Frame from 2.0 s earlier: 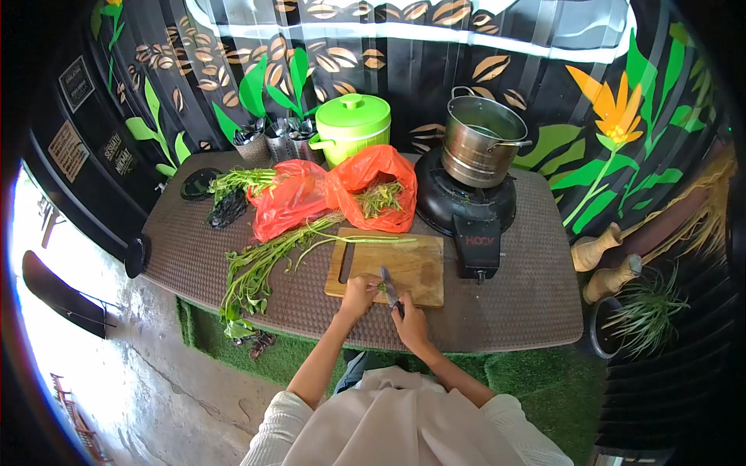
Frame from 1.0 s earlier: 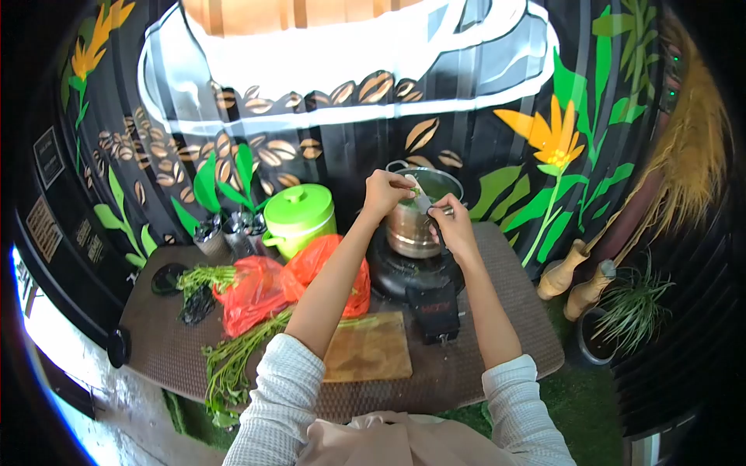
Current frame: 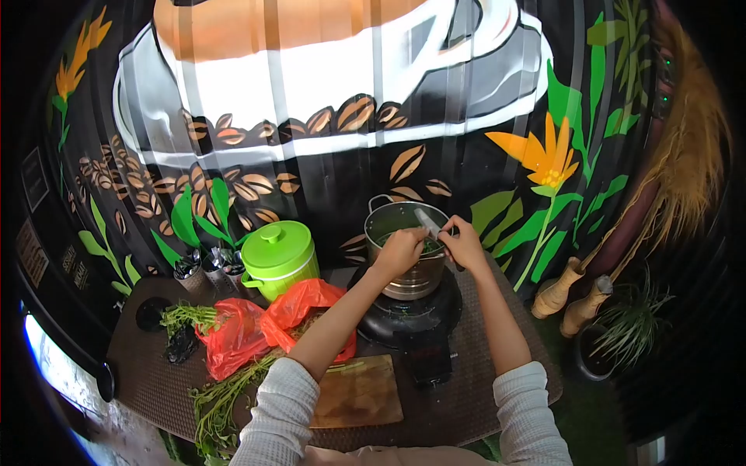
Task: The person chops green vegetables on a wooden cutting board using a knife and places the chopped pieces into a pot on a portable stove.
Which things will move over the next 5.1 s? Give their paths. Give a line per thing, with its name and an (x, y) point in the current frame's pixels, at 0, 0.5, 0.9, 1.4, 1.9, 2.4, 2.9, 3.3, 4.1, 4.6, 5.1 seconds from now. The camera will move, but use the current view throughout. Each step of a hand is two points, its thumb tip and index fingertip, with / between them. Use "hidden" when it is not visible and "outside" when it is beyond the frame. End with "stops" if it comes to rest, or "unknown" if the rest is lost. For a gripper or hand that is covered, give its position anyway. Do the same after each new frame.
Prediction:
kitchen knife with dark handle: (435, 231) (412, 260) (385, 354) (383, 391) (377, 414) (365, 415) (348, 415) (349, 418) (344, 410) stops
long green vegetable stem: (292, 380) (292, 380) (292, 380) (287, 378) (293, 410) (297, 412) (291, 425) (290, 426) (286, 435) stops
left hand: (420, 243)/(430, 227) (360, 247)/(356, 225) (299, 340)/(297, 332) (313, 370)/(316, 366) (325, 408)/(327, 402) (351, 410)/(348, 407) (337, 415)/(334, 413) stops
right hand: (441, 234)/(447, 234) (421, 275)/(425, 274) (397, 367)/(400, 365) (392, 402)/(395, 401) (381, 421)/(387, 416) (369, 428)/(377, 426) (353, 428)/(359, 420) (352, 433)/(359, 424) (350, 427)/(356, 419) (347, 428)/(354, 420) (348, 425)/(352, 412)

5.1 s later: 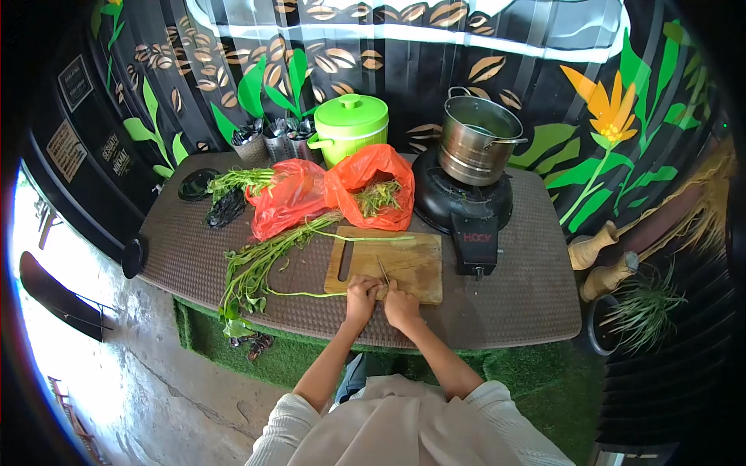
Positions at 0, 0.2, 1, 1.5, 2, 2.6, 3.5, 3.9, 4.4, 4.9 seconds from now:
left hand: (379, 287)/(380, 282) (377, 287)/(379, 283) (377, 286)/(376, 281) (374, 285)/(372, 282) (374, 286)/(371, 285) (372, 288)/(373, 285) (372, 290)/(373, 285) (370, 291)/(372, 288) (369, 291)/(364, 285) (362, 292)/(362, 286)
right hand: (388, 297)/(395, 285) (389, 307)/(396, 294) (388, 300)/(393, 292) (384, 302)/(391, 294) (381, 303)/(390, 299) (378, 300)/(386, 293) (378, 307)/(387, 300) stops

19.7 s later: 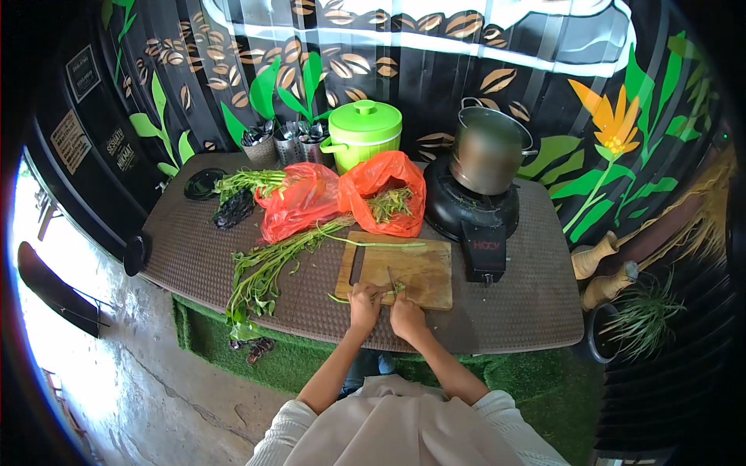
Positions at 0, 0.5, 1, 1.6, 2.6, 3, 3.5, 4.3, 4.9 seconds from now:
kitchen knife with dark handle: (394, 287) (391, 283) (391, 283) (389, 280) (405, 298) (398, 294) (397, 294) (392, 290) (391, 291)

